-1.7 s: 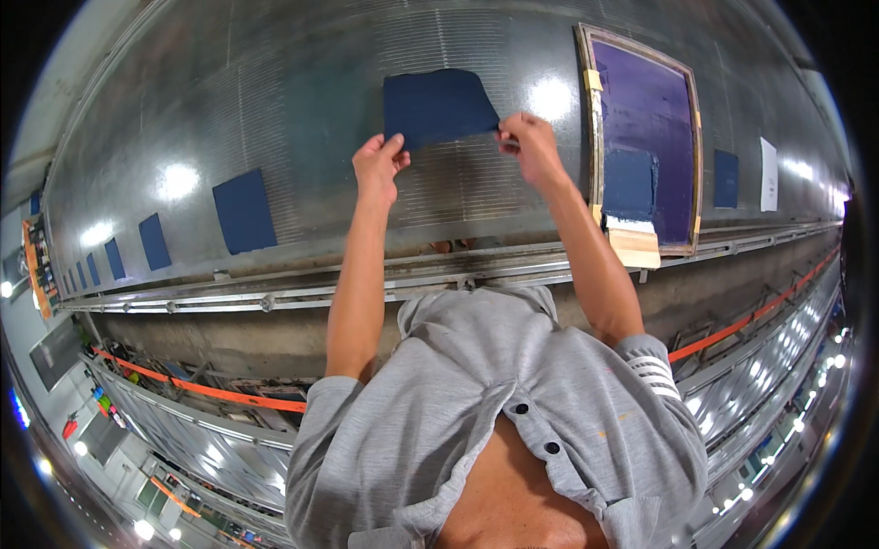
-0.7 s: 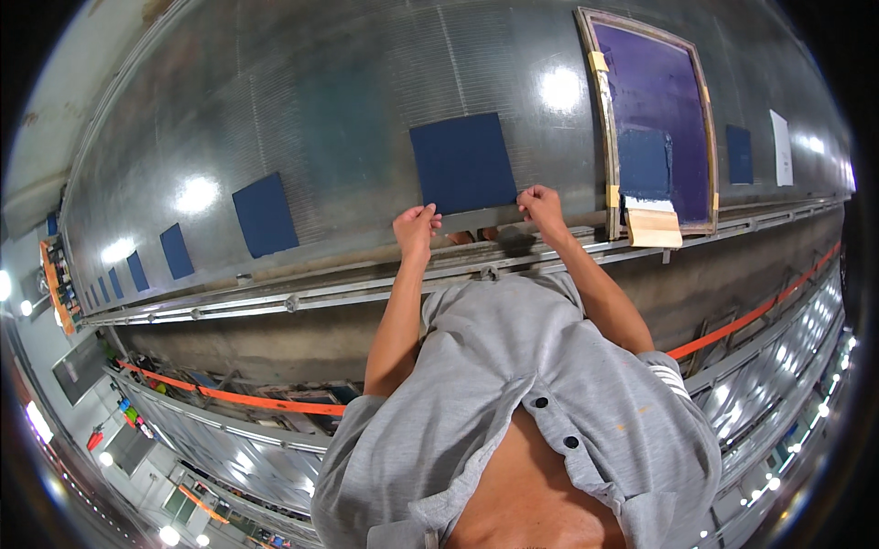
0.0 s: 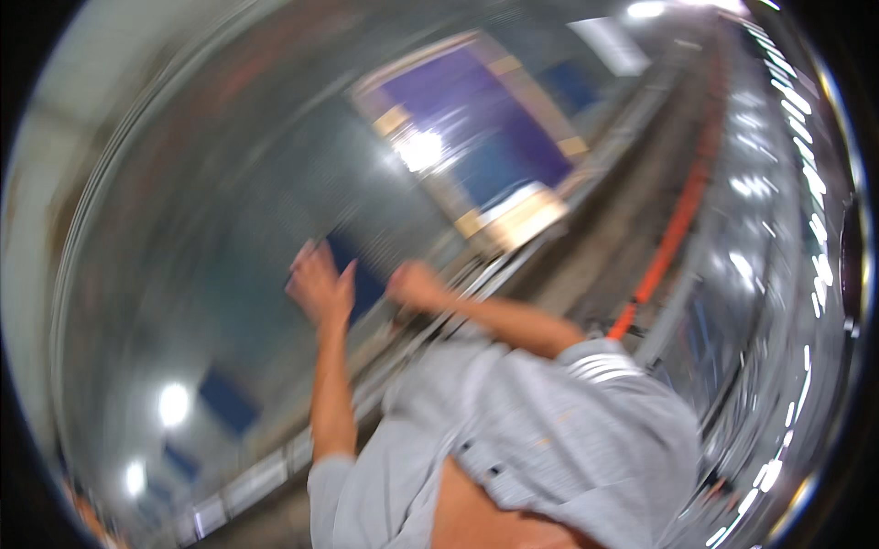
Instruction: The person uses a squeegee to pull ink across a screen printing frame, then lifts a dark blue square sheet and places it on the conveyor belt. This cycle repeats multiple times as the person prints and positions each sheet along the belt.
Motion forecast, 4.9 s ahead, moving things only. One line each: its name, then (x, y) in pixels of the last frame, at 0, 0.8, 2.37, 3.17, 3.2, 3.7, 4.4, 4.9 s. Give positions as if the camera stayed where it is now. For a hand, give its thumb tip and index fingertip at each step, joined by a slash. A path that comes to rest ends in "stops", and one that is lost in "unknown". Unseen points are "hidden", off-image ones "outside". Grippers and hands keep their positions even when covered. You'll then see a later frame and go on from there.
dark blue square sheet: (352, 277) (332, 296) stops
dark blue square sheet: (228, 401) (228, 401) (221, 396) (195, 387) (200, 388) (189, 390) (212, 394) (227, 404)
left hand: (348, 270)/(317, 252) (283, 386)/(283, 385) (231, 403)/(236, 403) (204, 401)/(206, 403) (210, 403)/(212, 405) (182, 390)/(183, 388) (226, 411)/(227, 410) (245, 422)/(246, 422)
right hand: (390, 296)/(394, 291) (329, 327)/(332, 326) (235, 391)/(230, 391) (222, 379)/(224, 376) (229, 381)/(231, 378) (204, 359)/(205, 356) (254, 383)/(254, 380) (275, 394)/(274, 390)

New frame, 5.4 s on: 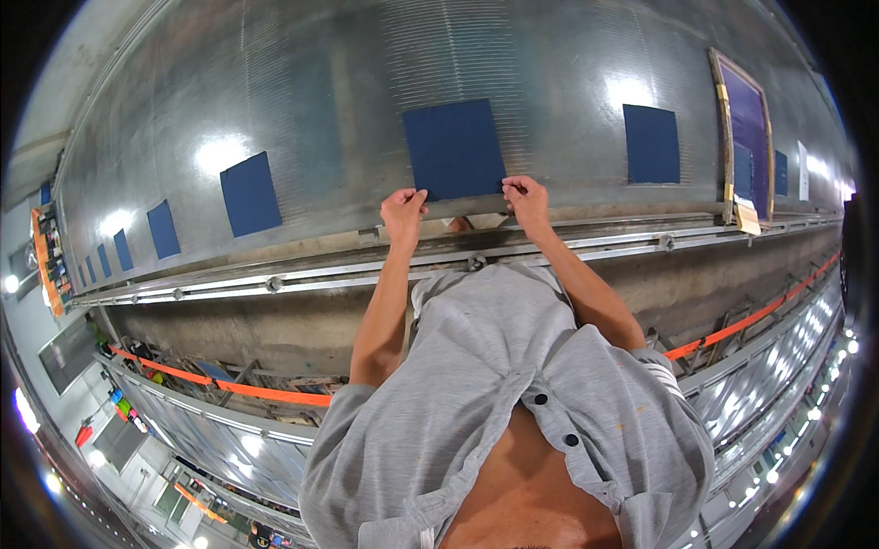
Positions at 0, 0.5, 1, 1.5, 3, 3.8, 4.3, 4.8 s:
dark blue square sheet: (453, 150) (457, 152) (456, 154) (460, 151) (580, 138) stops
purple screen printing frame: (744, 139) (744, 139) (744, 139) (744, 139) (744, 139) (734, 141) (721, 129) (702, 133)
wooden squeegee: (747, 217) (747, 217) (747, 217) (747, 217) (747, 217) (739, 216) (731, 202) (711, 194)
left hand: (423, 191)/(421, 193) (427, 192)/(421, 197) (407, 197)/(398, 199) (474, 165)/(434, 138) (700, 228)/(695, 217) (722, 230)/(730, 219) (723, 215)/(723, 205) (707, 199)/(702, 191)
right hand: (506, 186)/(503, 182) (504, 190)/(505, 186) (490, 118)/(495, 92) (493, 109)/(495, 105) (764, 167)/(763, 166) (756, 170)/(759, 168) (749, 156)/(751, 156) (728, 153)/(731, 153)

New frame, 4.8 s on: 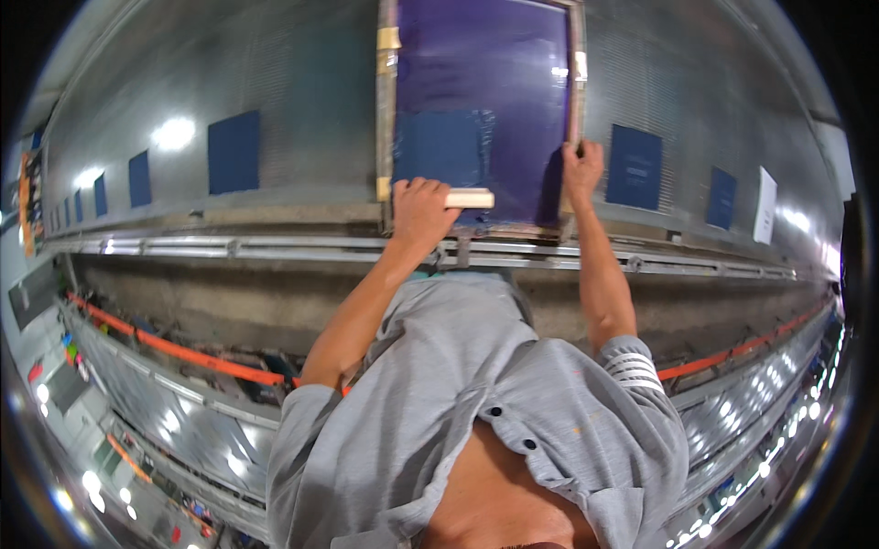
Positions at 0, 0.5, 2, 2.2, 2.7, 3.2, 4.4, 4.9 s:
purple screen printing frame: (481, 113) (466, 111) (465, 114) (465, 114) (465, 127) (361, 109) (250, 125) (250, 125)
wooden squeegee: (450, 199) (430, 199) (432, 153) (434, 187) (433, 178) (331, 195) (249, 162) (241, 193)
left hand: (453, 208)/(445, 196) (413, 204)/(422, 194) (416, 155)/(429, 150) (415, 186)/(428, 179) (409, 192)/(425, 170) (329, 205)/(339, 185) (251, 166)/(257, 162) (252, 192)/(263, 185)
right hand: (565, 144)/(575, 145) (549, 144)/(560, 142) (461, 159)/(456, 152) (456, 194)/(462, 179) (548, 117)/(571, 110) (483, 94)/(499, 81) (285, 125)/(294, 106) (281, 188)/(277, 185)

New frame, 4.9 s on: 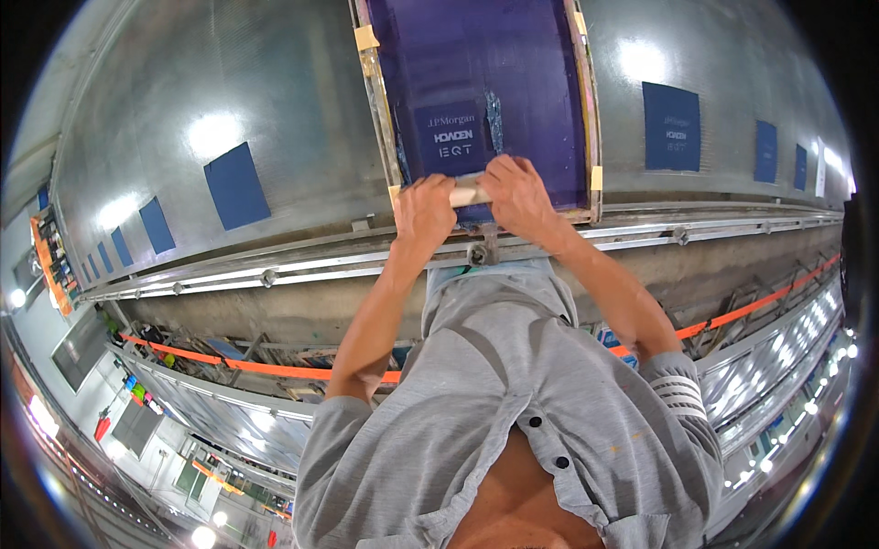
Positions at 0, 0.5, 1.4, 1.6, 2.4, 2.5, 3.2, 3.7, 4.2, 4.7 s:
dark blue square sheet: (236, 187) (236, 187) (236, 187) (236, 187) (236, 187) (236, 187) (229, 182) (178, 129) (235, 166) (251, 176)
purple screen printing frame: (483, 99) (483, 99) (486, 103) (487, 101) (453, 94) stops
wooden squeegee: (461, 195) (458, 162) (463, 211) (461, 221) (447, 234) stops
left hand: (440, 188)/(451, 177) (436, 162)/(448, 154) (445, 225)/(454, 199) (448, 232)/(456, 205) (254, 210)/(252, 212) (251, 211)/(248, 213) (246, 190)/(248, 194) (181, 143)/(182, 121) (240, 193)/(246, 183) (252, 209)/(258, 201)
right hand: (493, 181)/(489, 179) (488, 161)/(484, 152) (591, 98)/(600, 87) (598, 105)/(609, 86) (336, 189)/(340, 186) (317, 191)/(323, 189) (281, 171)/(284, 178) (225, 98)/(227, 80) (294, 167)/(290, 163) (309, 187)/(306, 183)

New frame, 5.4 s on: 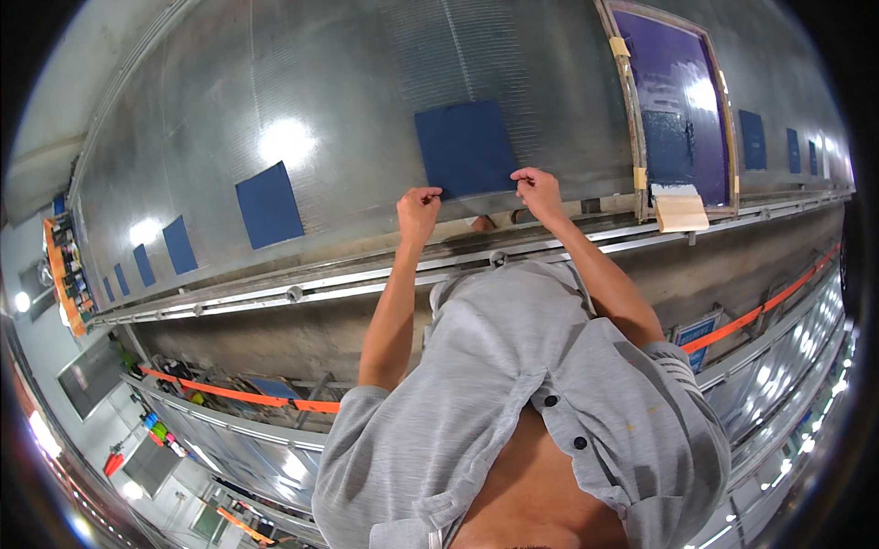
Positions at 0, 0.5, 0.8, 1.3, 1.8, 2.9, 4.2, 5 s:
dark blue square sheet: (269, 206) (269, 206) (269, 206) (269, 206) (269, 206) (214, 153) (289, 199) (280, 199)
left hand: (436, 195)/(437, 188) (500, 140)/(474, 105) (516, 163)/(498, 118) (406, 218)/(404, 197) (285, 231)/(283, 233) (218, 150)/(223, 152) (284, 227)/(284, 232) (296, 192)/(277, 168)
right hand: (521, 181)/(514, 176) (541, 178)/(539, 173) (565, 181)/(560, 178) (432, 182)/(436, 181) (337, 212)/(346, 210) (256, 119)/(252, 119) (340, 215)/(340, 212) (347, 218)/(351, 213)

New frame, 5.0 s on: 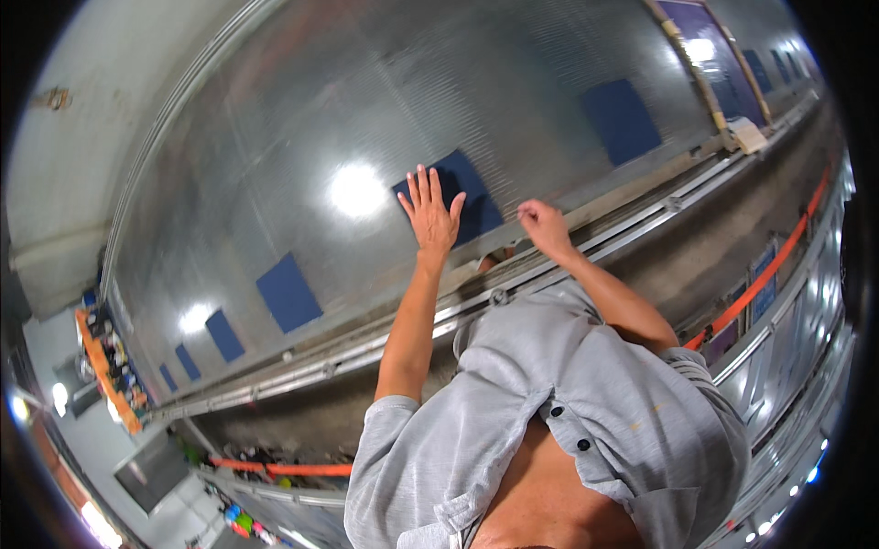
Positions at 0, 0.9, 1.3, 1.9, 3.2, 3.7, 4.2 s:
dark blue square sheet: (456, 199) (440, 220) stops
dark blue square sheet: (288, 292) (288, 292) (288, 292) (305, 292) (254, 271) (295, 296) (299, 302)
left hand: (459, 196)/(430, 174) (455, 287)/(453, 268) (306, 325)/(304, 325) (311, 316)/(311, 320) (265, 283)/(266, 285) (309, 314)/(311, 317) (314, 322)/(317, 325)
right hand: (521, 213)/(521, 209) (476, 224)/(479, 222) (355, 295)/(361, 291) (342, 301)/(348, 299) (296, 260)/(298, 258) (352, 296)/(352, 293) (356, 303)/(356, 300)

